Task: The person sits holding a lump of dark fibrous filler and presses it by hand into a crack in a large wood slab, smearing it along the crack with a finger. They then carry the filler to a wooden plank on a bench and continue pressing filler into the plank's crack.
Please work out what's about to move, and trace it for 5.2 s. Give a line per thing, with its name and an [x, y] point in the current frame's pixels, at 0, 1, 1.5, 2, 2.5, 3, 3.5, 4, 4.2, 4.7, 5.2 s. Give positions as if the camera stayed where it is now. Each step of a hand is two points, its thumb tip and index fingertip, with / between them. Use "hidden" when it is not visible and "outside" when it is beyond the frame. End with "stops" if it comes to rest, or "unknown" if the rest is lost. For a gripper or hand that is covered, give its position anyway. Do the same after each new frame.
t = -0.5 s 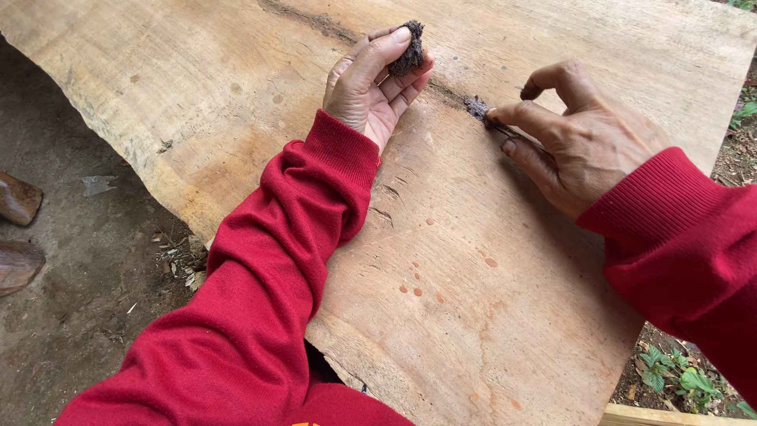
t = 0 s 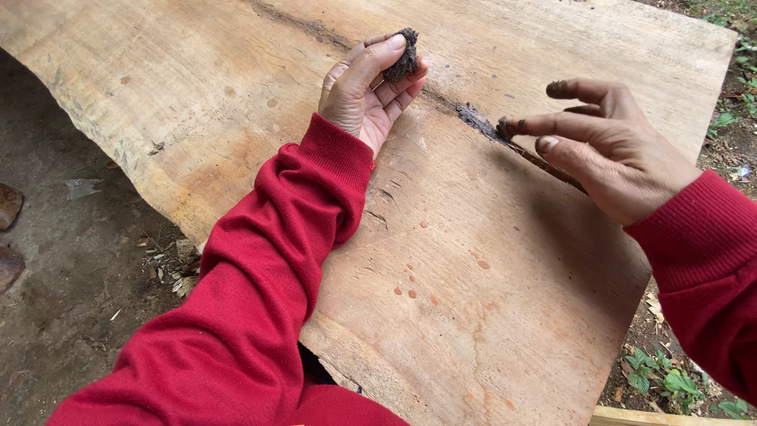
right hand: [550, 147]/[521, 129] [542, 193]/[529, 151] [561, 144]/[524, 113] [571, 186]/[520, 149] [570, 199]/[516, 156] [592, 162]/[540, 142] [590, 184]/[527, 149] [585, 198]/[530, 158] [598, 196]/[547, 164] [600, 172]/[542, 157] [609, 171]/[553, 161]

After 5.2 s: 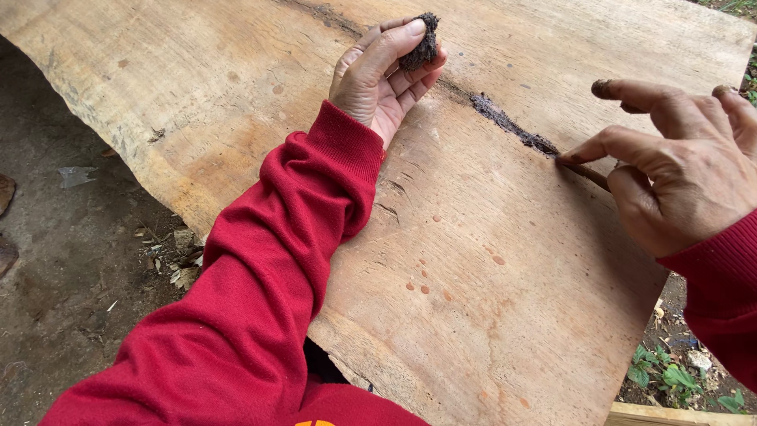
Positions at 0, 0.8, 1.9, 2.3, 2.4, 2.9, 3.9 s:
right hand: [625, 166]/[567, 156] [585, 170]/[523, 143] [609, 142]/[545, 139] [631, 171]/[552, 147] [623, 161]/[553, 149] [577, 135]/[509, 123] [654, 197]/[572, 164]

